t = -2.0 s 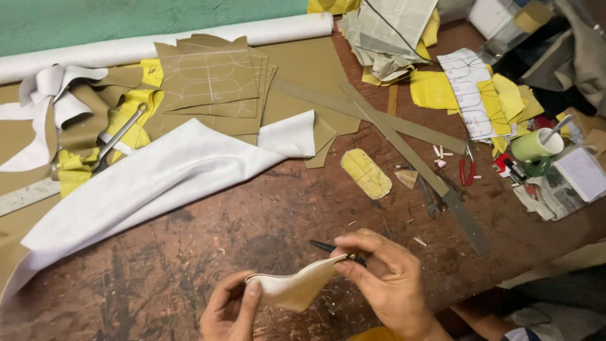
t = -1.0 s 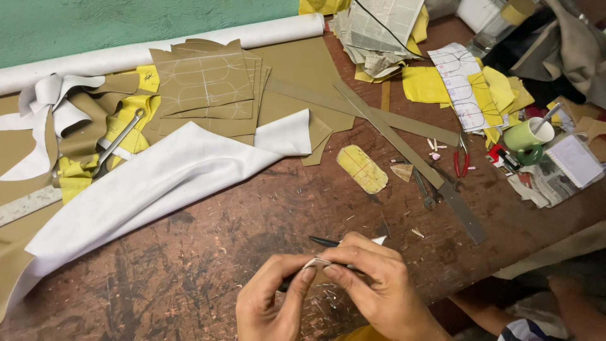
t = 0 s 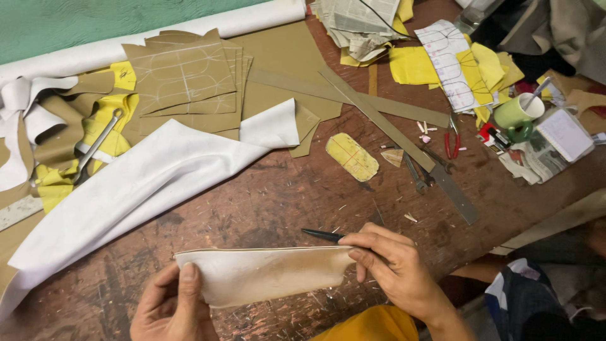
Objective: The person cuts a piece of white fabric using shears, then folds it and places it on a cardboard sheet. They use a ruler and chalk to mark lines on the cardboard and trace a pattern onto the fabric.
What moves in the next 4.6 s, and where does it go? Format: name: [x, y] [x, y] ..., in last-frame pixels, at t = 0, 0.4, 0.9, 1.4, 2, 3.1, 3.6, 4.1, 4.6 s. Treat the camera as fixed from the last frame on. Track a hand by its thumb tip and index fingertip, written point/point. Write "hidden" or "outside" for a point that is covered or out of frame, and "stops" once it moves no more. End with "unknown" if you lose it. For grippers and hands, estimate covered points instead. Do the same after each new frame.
tan fabric piece with white backing: [265, 273] [262, 267] [307, 235] [331, 275] [298, 265] [324, 291] [310, 316] [294, 321] [292, 324]
black tailor's shears: [336, 238] [336, 238] [336, 238] [336, 238] [336, 238] [336, 238] [336, 238] [347, 239] [324, 273]
left hand: [189, 269]/[186, 262] [186, 268]/[185, 262] [330, 264]/[325, 245] [318, 267]/[321, 257] [254, 262]/[253, 253] [329, 283]/[324, 269] [306, 275]/[307, 269] [285, 283]/[284, 277] [280, 292]/[277, 286]
right hand: [352, 256]/[344, 246] [352, 253]/[344, 243] [332, 266]/[328, 247] [344, 262]/[339, 236] [355, 256]/[354, 243] [332, 274]/[330, 275] [383, 236]/[376, 225] [386, 269]/[379, 248] [368, 325]/[351, 301]

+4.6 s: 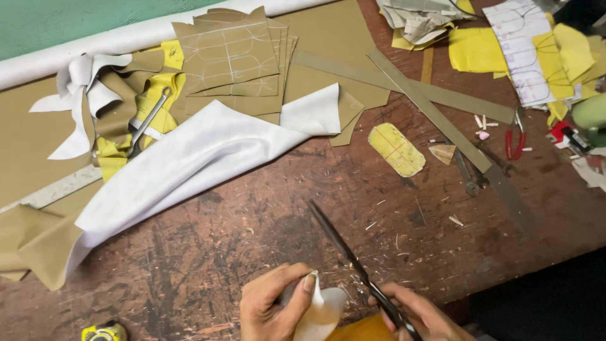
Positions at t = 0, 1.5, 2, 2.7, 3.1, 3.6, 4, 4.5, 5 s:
tan fabric piece with white backing: [320, 311] [296, 240] [285, 247] [291, 236] [303, 248] [308, 249] [304, 252] [295, 253] [300, 249]
black tailor's shears: [360, 270] [426, 242] [414, 228] [422, 221] [426, 216] stops
left hand: [310, 279]/[308, 273] [294, 273]/[295, 248] [298, 246]/[270, 238] [317, 268]/[287, 252] [317, 285]/[287, 262] [279, 296]/[260, 283] [267, 299]/[253, 283] [276, 279]/[266, 263] [295, 281]/[281, 263]
right hand: [394, 320]/[378, 295] [428, 281]/[446, 261] [415, 264]/[432, 240] [428, 262]/[438, 231] [440, 257]/[447, 226] [486, 187]/[510, 165] [487, 189]/[508, 161] [470, 171]/[488, 147] [447, 151]/[465, 139]

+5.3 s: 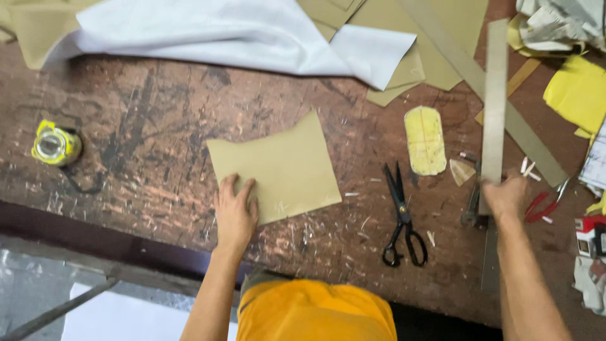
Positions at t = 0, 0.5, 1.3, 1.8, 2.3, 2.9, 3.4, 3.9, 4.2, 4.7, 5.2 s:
shorter tan strip ruler: [493, 116] [290, 185] [273, 182] stops
left hand: [255, 198]/[253, 176] [253, 171]/[240, 146] [273, 167]/[265, 141] [270, 169]/[262, 144] [269, 175]/[263, 150] [269, 175]/[266, 151] [269, 178]/[265, 153] [251, 178]/[252, 160] [256, 192]/[246, 158] [254, 210]/[243, 154] [250, 210]/[238, 155]
right hand: [480, 168]/[497, 166] [330, 258]/[333, 236] [294, 283]/[305, 248] [291, 287]/[302, 252] [293, 294]/[303, 255] [293, 293]/[302, 255] [293, 295]/[303, 260] [301, 267]/[307, 247] [459, 211]/[467, 203] [534, 150]/[532, 145] [525, 166]/[533, 164]

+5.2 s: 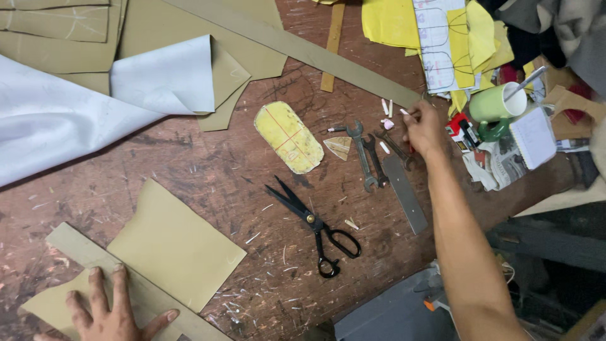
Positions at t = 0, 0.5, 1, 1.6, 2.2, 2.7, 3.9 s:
tan fabric piece with white backing: [147, 268] [147, 268] [147, 268] [147, 268] [147, 268] [147, 268] [149, 288]
shorter tan strip ruler: [150, 295] [150, 295] [150, 295] [150, 295] [150, 295] [150, 295] [197, 272]
small white chalk piece: [404, 113] [182, 282] [97, 273] [243, 325] [84, 284] [117, 306] hidden
left hand: [178, 310]/[119, 265] [206, 307]/[147, 254] [218, 300]/[161, 246] [218, 299]/[161, 245] [217, 296]/[161, 244] [220, 294]/[163, 242] [167, 310]/[135, 289]
right hand: [397, 107]/[401, 102] [214, 261]/[208, 250] [145, 236]/[136, 230] [276, 301]/[273, 295] [138, 235]/[129, 228] [182, 261]/[177, 258] [288, 290]/[291, 285]

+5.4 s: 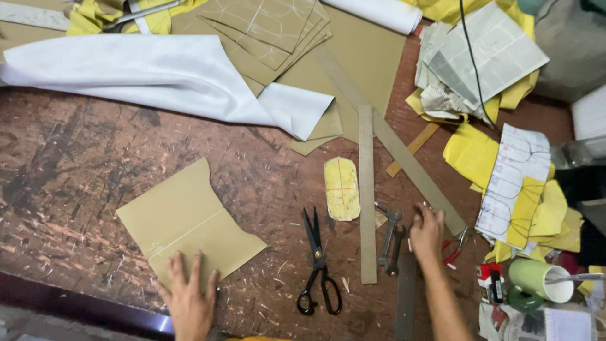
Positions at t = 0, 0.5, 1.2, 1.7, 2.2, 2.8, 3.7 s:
shorter tan strip ruler: [366, 194] [366, 194] [366, 194] [366, 194] [367, 194] [253, 216] [231, 230]
longer tan strip ruler: [390, 140] [380, 124] [384, 133] [406, 137] stops
left hand: [219, 268]/[198, 243] [236, 253]/[206, 223] [236, 261]/[204, 230] [227, 253]/[196, 221] [235, 253]/[202, 223] [210, 234]/[190, 215] [231, 214]/[218, 190]
right hand: [414, 208]/[416, 195] [413, 181]/[435, 167] [430, 202]/[446, 173] [433, 185]/[456, 162] [360, 208]/[380, 196] [293, 270]/[301, 246] [271, 305]/[278, 270]

